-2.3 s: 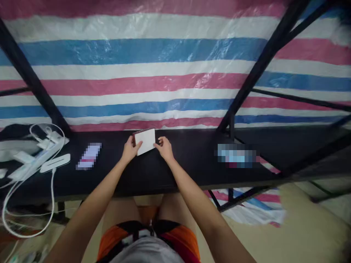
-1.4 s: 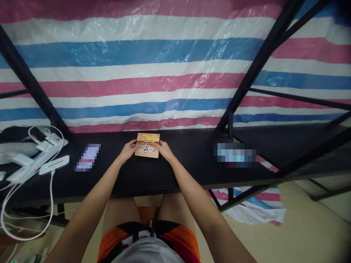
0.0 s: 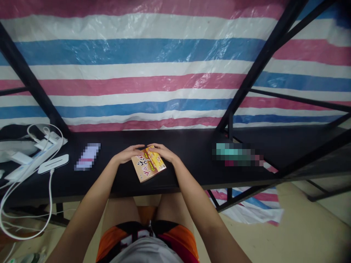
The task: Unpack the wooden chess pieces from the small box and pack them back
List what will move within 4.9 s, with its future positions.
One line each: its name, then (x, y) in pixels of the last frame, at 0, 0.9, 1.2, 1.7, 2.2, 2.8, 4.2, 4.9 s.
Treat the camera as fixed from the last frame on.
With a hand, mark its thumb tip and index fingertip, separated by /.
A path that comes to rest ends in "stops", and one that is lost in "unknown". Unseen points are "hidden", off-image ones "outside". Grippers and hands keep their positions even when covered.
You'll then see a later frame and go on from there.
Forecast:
small cardboard chess box: (149, 164) (144, 149) stops
folded pink and white chessboard sheet: hidden hidden hidden hidden hidden hidden (145, 150) (151, 145)
left hand: (144, 153)/(147, 146) (137, 143)/(136, 140) (139, 145)/(140, 143) (134, 142)/(132, 147) (133, 143)/(133, 146) (132, 138)/(135, 139) (137, 134)/(139, 138) (136, 143)/(138, 143)
right hand: (149, 149)/(147, 148) (151, 147)/(153, 143) (151, 148)/(153, 146) (152, 145)/(155, 150) (153, 145)/(155, 150) (158, 137)/(158, 145) (150, 135)/(149, 140) (155, 145)/(157, 139)

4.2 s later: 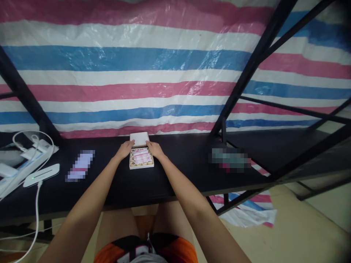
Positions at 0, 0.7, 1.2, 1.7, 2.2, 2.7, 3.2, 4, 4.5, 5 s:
folded pink and white chessboard sheet: (142, 156) (148, 152) (159, 149) (156, 145) stops
round wooden chess piece: hidden hidden hidden hidden hidden hidden hidden hidden (150, 150) (159, 150)
left hand: (134, 140)/(136, 145) (134, 149)/(135, 149) stops
right hand: (147, 141)/(146, 146) (153, 151)/(154, 145) (166, 146)/(166, 141) (157, 150)/(156, 148) (156, 150)/(156, 148) (154, 151)/(153, 148) (155, 149)/(152, 148) (149, 152)/(148, 148) (148, 150)/(148, 147) (160, 149)/(159, 149)

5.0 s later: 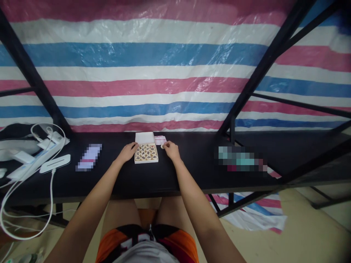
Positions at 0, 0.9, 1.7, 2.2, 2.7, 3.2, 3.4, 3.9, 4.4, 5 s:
round wooden chess piece: hidden hidden hidden hidden hidden hidden hidden (154, 150) (155, 148) (167, 146)
right hand: (165, 145)/(163, 145) (157, 147)/(155, 145) (162, 142)/(162, 141) (164, 145)/(163, 147) (152, 150)/(152, 149) (151, 153)/(152, 151) (151, 153)/(152, 151) (151, 153)/(152, 151) (155, 148)/(154, 145) (168, 147)/(168, 144)

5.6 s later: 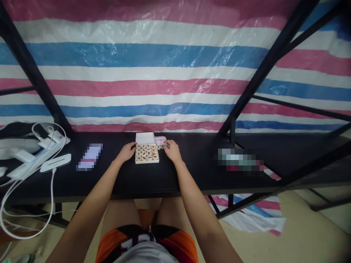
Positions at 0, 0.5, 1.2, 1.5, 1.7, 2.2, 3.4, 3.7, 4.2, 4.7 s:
round wooden chess piece: hidden (155, 156) (167, 150) (172, 148) stops
round wooden chess piece: hidden hidden hidden hidden hidden hidden (154, 149) (166, 148) (161, 149) hidden
right hand: (165, 146)/(162, 143) (154, 157)/(153, 155) (167, 149)/(168, 148) (173, 147)/(174, 148) (175, 146)/(173, 146) (175, 149)/(171, 145) (154, 151)/(154, 148) (168, 147)/(169, 147) (162, 152)/(161, 150) (148, 154)/(147, 153)

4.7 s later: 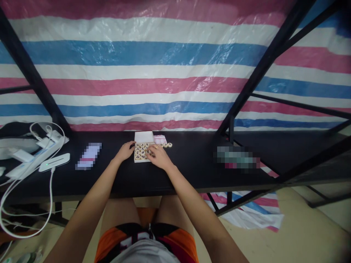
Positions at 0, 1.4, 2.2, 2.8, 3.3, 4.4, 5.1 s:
round wooden chess piece: hidden hidden hidden hidden hidden (150, 152) (168, 147)
right hand: (147, 154)/(146, 152) (141, 159)/(141, 158) (166, 150)/(166, 148) (163, 151)/(161, 148) (164, 146)/(162, 144) (149, 154)/(148, 153) (168, 148)/(168, 145)

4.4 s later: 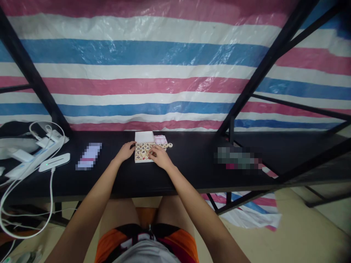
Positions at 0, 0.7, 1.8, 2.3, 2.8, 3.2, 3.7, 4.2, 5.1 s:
round wooden chess piece: (150, 153) (169, 147) stops
round wooden chess piece: hidden hidden hidden hidden hidden hidden hidden (148, 152) (176, 148)
right hand: (150, 154)/(148, 154) (169, 148)/(168, 145) (169, 150)/(166, 146) (169, 150)/(166, 146) (169, 151)/(166, 145) (167, 149)/(165, 145) (147, 154)/(145, 151) (147, 154)/(145, 154) (177, 148)/(176, 145)

